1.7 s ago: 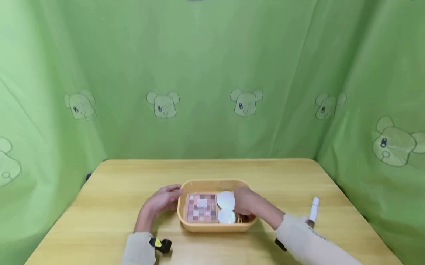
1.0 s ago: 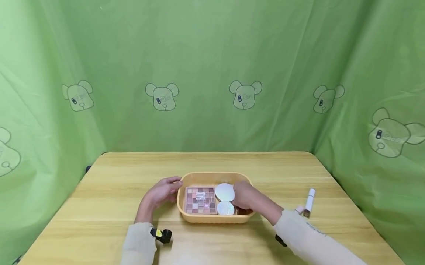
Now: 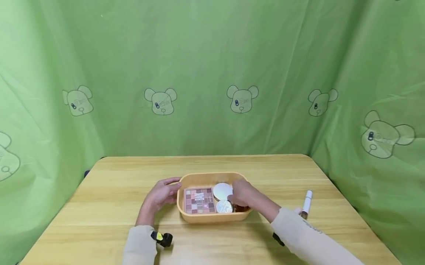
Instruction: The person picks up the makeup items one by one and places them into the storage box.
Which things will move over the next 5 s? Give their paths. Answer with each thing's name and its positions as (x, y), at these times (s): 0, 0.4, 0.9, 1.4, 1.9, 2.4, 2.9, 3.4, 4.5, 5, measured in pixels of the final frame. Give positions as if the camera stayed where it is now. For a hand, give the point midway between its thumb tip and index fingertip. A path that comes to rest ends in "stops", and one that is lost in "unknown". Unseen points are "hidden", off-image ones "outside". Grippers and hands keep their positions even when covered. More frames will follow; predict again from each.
pink lip gloss tube: (297, 211) (297, 211) (297, 211) (297, 211) (297, 211) (297, 211) (290, 220) (291, 222) stops
right hand: (242, 196) (245, 179) (262, 172) (273, 182) (286, 195) (294, 204) (296, 211) (298, 213) (297, 211) (296, 210)

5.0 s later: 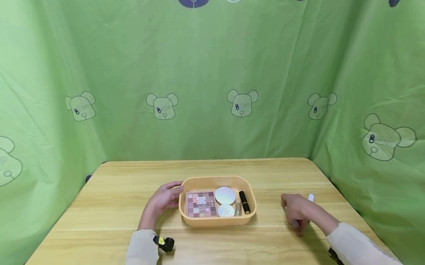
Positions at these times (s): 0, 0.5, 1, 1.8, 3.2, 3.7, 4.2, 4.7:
pink lip gloss tube: (295, 223) (295, 223) (294, 222) (284, 209) (246, 181) (230, 185) (224, 190) hidden
right hand: (299, 214) (298, 212) (297, 210) (291, 201) (259, 183) (243, 187) (238, 191) unknown

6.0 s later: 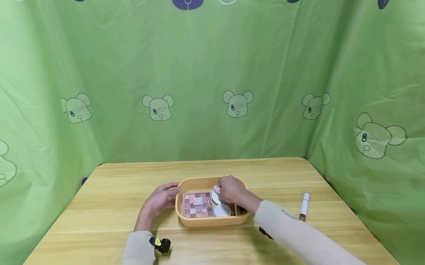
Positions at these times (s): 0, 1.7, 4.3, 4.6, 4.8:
white makeup stick with brown end: (304, 206) (304, 206) hidden (296, 205) (294, 203)
right hand: (232, 193) (300, 185) unknown

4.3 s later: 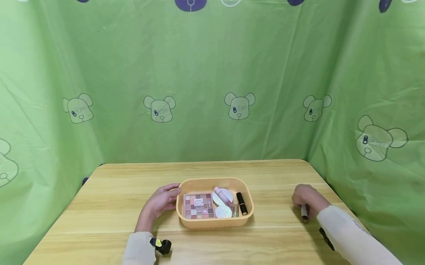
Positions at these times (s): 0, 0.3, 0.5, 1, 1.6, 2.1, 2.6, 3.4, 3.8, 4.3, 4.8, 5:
white makeup stick with brown end: hidden (302, 207) (300, 206) (293, 202) (283, 193) (274, 188) (265, 183) (246, 182) (233, 185) (222, 192) (212, 198) (210, 200)

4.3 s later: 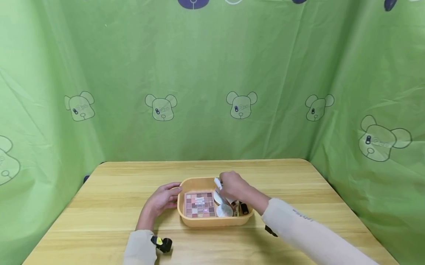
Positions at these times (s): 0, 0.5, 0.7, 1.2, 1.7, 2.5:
white makeup stick with brown end: (224, 191) (214, 197) (211, 200) (209, 201) stops
right hand: (233, 189) (222, 197) (220, 199) (220, 201) stops

